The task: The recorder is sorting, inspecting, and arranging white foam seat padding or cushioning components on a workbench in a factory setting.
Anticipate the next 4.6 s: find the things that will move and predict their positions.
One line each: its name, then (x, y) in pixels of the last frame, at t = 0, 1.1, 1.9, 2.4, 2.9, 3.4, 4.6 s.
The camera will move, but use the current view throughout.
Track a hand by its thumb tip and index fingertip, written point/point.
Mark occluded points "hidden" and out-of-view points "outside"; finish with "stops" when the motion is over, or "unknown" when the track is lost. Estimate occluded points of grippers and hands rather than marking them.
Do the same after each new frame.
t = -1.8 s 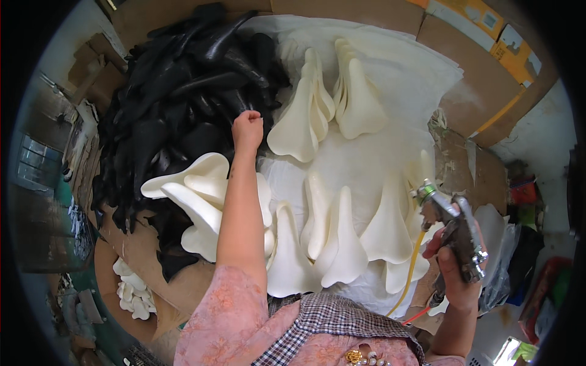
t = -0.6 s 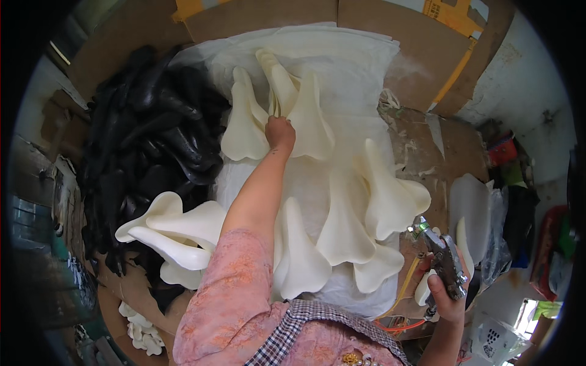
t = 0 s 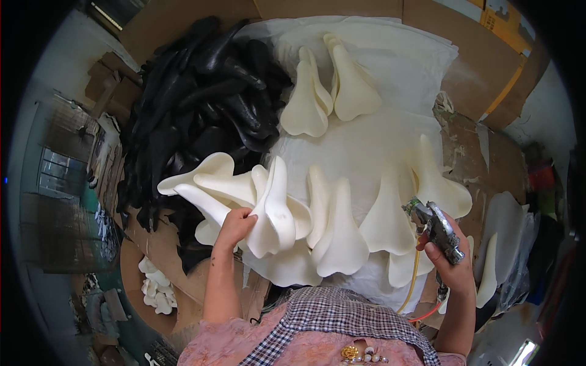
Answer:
metal spray gun: (438, 229) (472, 221) (430, 207) (457, 193) (461, 218) (475, 195) (497, 205)
white foam saddle pad: (272, 212) (288, 222) stops
white foam saddle pad: (303, 104) (368, 121) (347, 207) stops
stack of white foam saddle pads: (320, 93) (320, 93) (302, 104) (312, 81) (366, 76) (265, 155) (314, 89)
left hand: (256, 218)/(255, 218) (347, 126)/(342, 121) (290, 116)/(288, 107) (300, 96)/(300, 96) (347, 81)/(342, 82) (248, 161)/(255, 161) (303, 90)/(300, 84)
right hand: (425, 246)/(432, 211) (462, 239)/(471, 204) (415, 226)/(426, 188) (443, 206)/(454, 176) (449, 233)/(462, 198) (456, 210)/(473, 174) (482, 213)/(494, 184)

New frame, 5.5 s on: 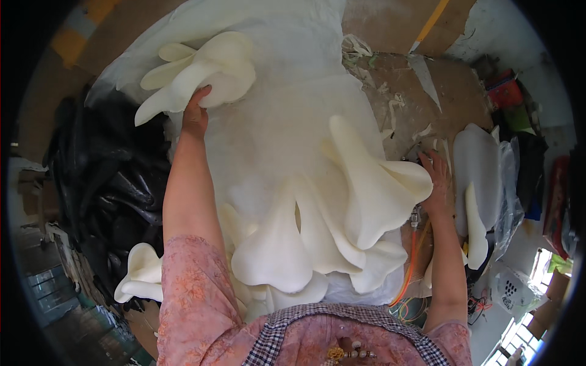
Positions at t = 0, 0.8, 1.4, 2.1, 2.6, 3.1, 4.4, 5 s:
stack of white foam saddle pads: (197, 81) (307, 207) outside hidden hidden hidden hidden hidden
bunch of white foam saddle pads: (142, 276) (142, 276) (142, 276) (142, 276) (189, 274) (178, 284) outside hidden
left hand: (209, 88)/(202, 76) (314, 275)/(293, 239) outside (194, 307)/(202, 293) (210, 292)/(209, 278) (185, 277)/(178, 262) outside (192, 292)/(202, 283)
right hand: (415, 177)/(422, 153) (425, 171)/(419, 156) outside/(156, 353) (216, 198)/(237, 191) (221, 197)/(239, 183) (188, 210)/(201, 219) outside (420, 190)/(423, 177)

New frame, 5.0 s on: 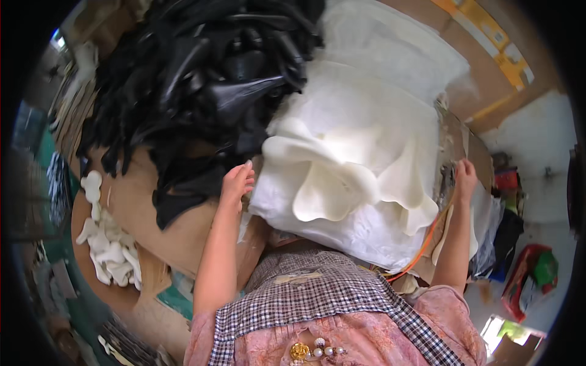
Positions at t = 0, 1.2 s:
small bunch of white foam saddle pads: (339, 178) (181, 150)
left hand: (249, 161)/(251, 167) (125, 215)/(133, 190)
right hand: (457, 163)/(458, 160) (253, 181)/(254, 176)

